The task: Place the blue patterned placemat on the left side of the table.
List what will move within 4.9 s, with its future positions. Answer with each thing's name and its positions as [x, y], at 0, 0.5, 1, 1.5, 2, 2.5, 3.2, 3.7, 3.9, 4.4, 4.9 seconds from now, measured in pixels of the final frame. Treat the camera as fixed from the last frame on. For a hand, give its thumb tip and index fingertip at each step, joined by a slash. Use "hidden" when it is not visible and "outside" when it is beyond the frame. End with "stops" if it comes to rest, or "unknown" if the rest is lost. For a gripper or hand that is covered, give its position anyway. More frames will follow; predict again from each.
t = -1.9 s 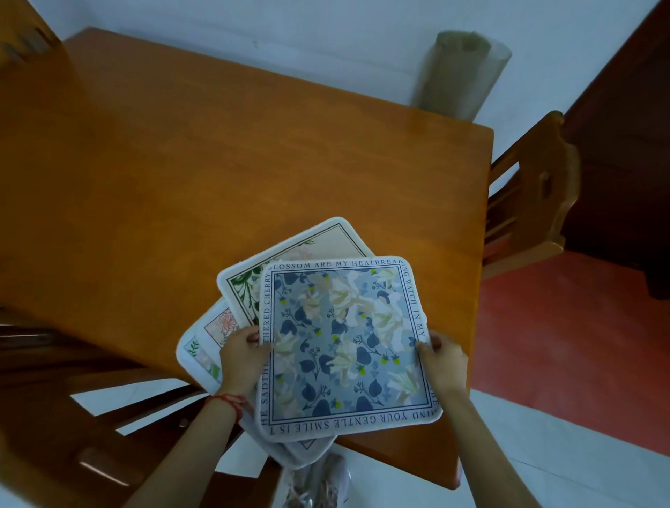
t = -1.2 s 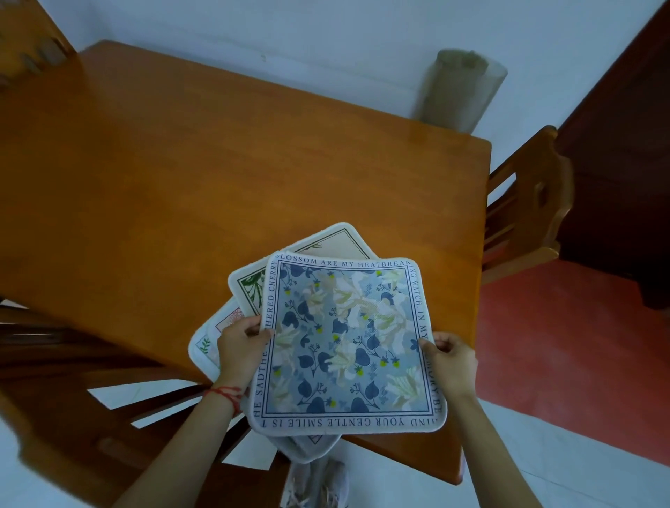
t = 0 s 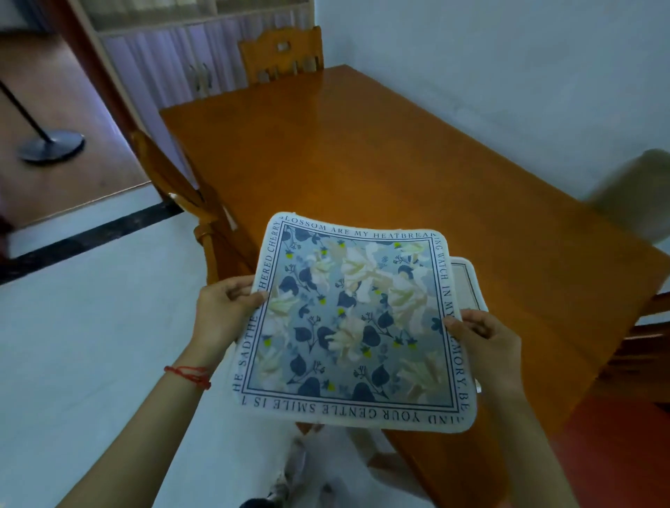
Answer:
blue floral placemat: [354, 316] [261, 349] [44, 453] outside outside outside outside [60, 118] [85, 113] [138, 112] [214, 121]
left hand: [267, 288]/[267, 279] [145, 353]/[142, 337] outside outside outside outside outside [9, 104]/[12, 96] [49, 95]/[51, 82] [118, 92]/[120, 81] [190, 97]/[197, 92]
right hand: [445, 316]/[452, 315] [357, 313]/[359, 306] [172, 368]/[175, 359] [8, 395]/[9, 389] [1, 271]/[7, 266] [1, 202]/outside [48, 134]/[52, 134] [117, 117]/[118, 117] [134, 120]/[136, 120] [174, 128]/[174, 129] [249, 138]/[253, 143]

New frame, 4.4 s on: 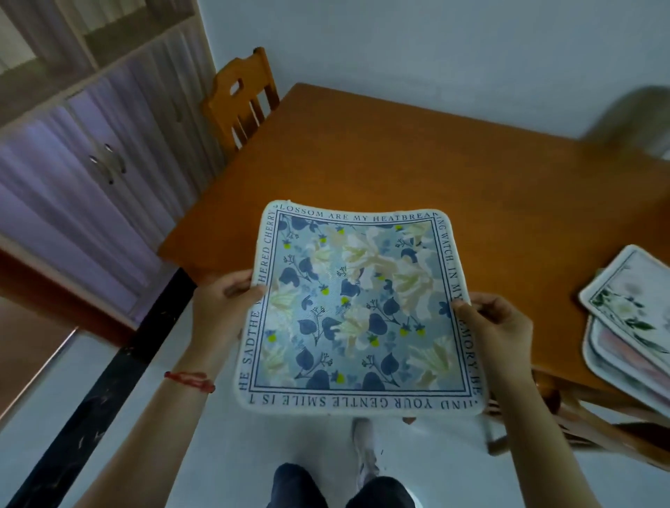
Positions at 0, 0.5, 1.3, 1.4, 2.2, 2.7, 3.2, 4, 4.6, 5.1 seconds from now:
blue floral placemat: [358, 304] [411, 264] [403, 267] [399, 268] [400, 267] [400, 266] [399, 268] [402, 264] [398, 257] [398, 257]
left hand: [266, 286]/[270, 269] [351, 231]/[353, 218] [356, 226]/[355, 217] [354, 227]/[353, 219] [354, 232]/[352, 226] [355, 230]/[352, 224] [354, 234]/[351, 228] [369, 237]/[365, 224] [429, 265]/[413, 254] [497, 324]/[478, 303]
right hand: [454, 300]/[459, 301] [506, 253]/[509, 254] [475, 257]/[478, 258] [469, 260]/[471, 260] [463, 261]/[467, 263] [465, 260]/[467, 262] [465, 264]/[467, 264] [467, 264]/[469, 267] [475, 283]/[487, 276] [551, 352]/[564, 342]

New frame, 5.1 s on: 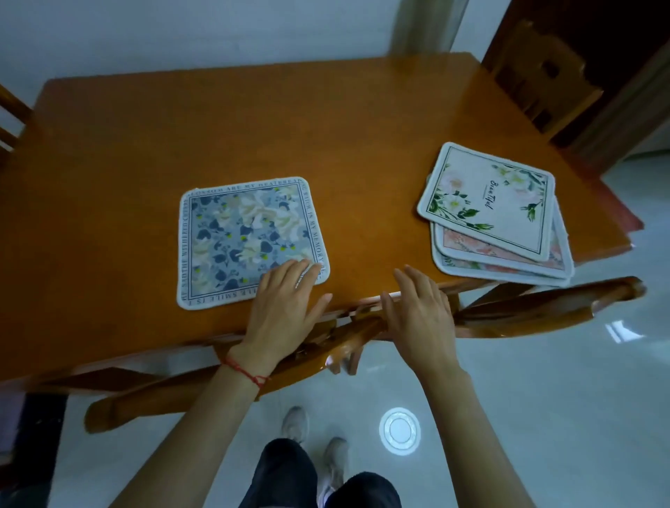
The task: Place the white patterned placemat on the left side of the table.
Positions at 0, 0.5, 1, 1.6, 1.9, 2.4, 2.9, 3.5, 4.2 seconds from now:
left hand: [329, 291]/[314, 273] [417, 340]/[404, 313] outside/[562, 470] outside outside outside outside outside outside
right hand: [385, 292]/[397, 275] [468, 374]/[495, 361] outside outside outside outside outside outside outside

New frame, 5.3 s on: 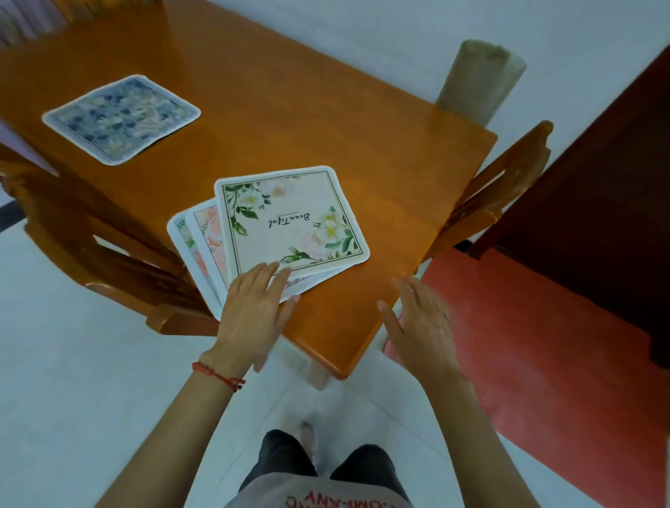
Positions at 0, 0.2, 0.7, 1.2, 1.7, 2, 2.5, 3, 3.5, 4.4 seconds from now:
white floral placemat with 'Beautiful' lettering: [291, 221] [291, 221] [291, 221] [290, 219] [290, 224] [291, 225] [292, 223] [293, 221] [306, 238] [300, 304]
left hand: [296, 292]/[284, 270] [285, 279]/[273, 260] [280, 237]/[264, 235] [246, 232]/[233, 224] [234, 229]/[218, 222] [233, 228]/[223, 220] [232, 221]/[223, 218] [229, 219]/[224, 213] [236, 245]/[223, 240] [217, 362]/[196, 357]
right hand: [381, 301]/[392, 284] [369, 273]/[379, 260] [356, 219]/[360, 205] [345, 216]/[350, 205] [342, 215]/[344, 207] [343, 215]/[345, 210] [346, 210]/[349, 209] [352, 208]/[355, 204] [368, 219]/[369, 213] [364, 251]/[368, 240]

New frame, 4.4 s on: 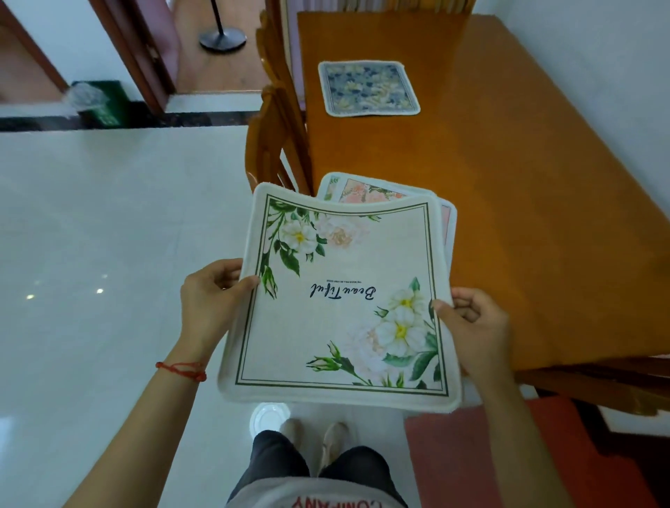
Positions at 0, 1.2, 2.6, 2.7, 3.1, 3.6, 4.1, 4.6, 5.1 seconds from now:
white floral placemat with 'Beautiful' lettering: [343, 293] [68, 240] [83, 12] [91, 6] outside outside outside outside outside
left hand: [257, 275]/[250, 261] outside [35, 9]/[32, 3] [46, 2]/outside outside outside outside outside outside
right hand: [432, 300]/[443, 294] [167, 227]/[172, 218] [139, 11]/[139, 6] [145, 7]/[144, 1] outside outside outside outside outside

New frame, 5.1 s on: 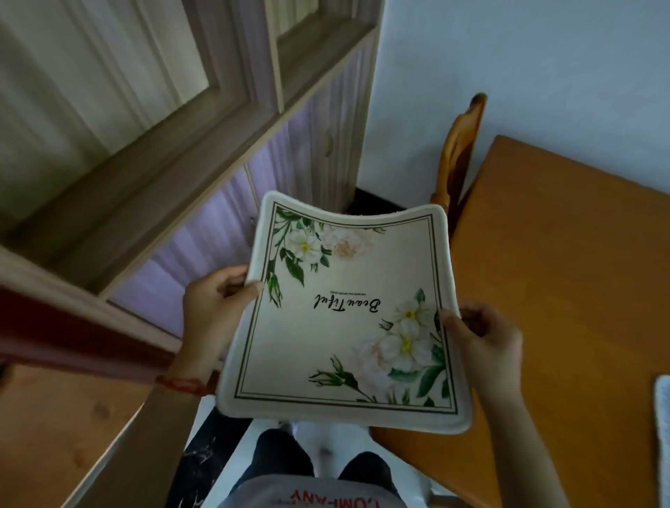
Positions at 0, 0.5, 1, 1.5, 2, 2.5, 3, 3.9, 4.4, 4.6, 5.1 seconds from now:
white floral placemat with 'Beautiful' lettering: [348, 308] [358, 200] [400, 149] [437, 114] [462, 91] [511, 116] [541, 142] [558, 199] [553, 218] [552, 221] [551, 224]
left hand: [261, 284]/[261, 266] [301, 169]/[303, 159] [348, 120]/[349, 111] [393, 88]/[399, 68] [431, 65]/[439, 55] [492, 85]/[503, 75] [541, 110]/[550, 107] [571, 170]/[578, 171] [565, 185]/[571, 185] stops
right hand: [443, 309]/[447, 310] [433, 221]/[437, 219] [469, 167]/[475, 160] [499, 134]/[505, 133] [510, 117]/[516, 110] [548, 151]/[559, 144] [559, 179]/[566, 177] [557, 231]/[561, 237] [544, 254]/[546, 262] [540, 257]/[540, 267] [542, 263]/[547, 277]

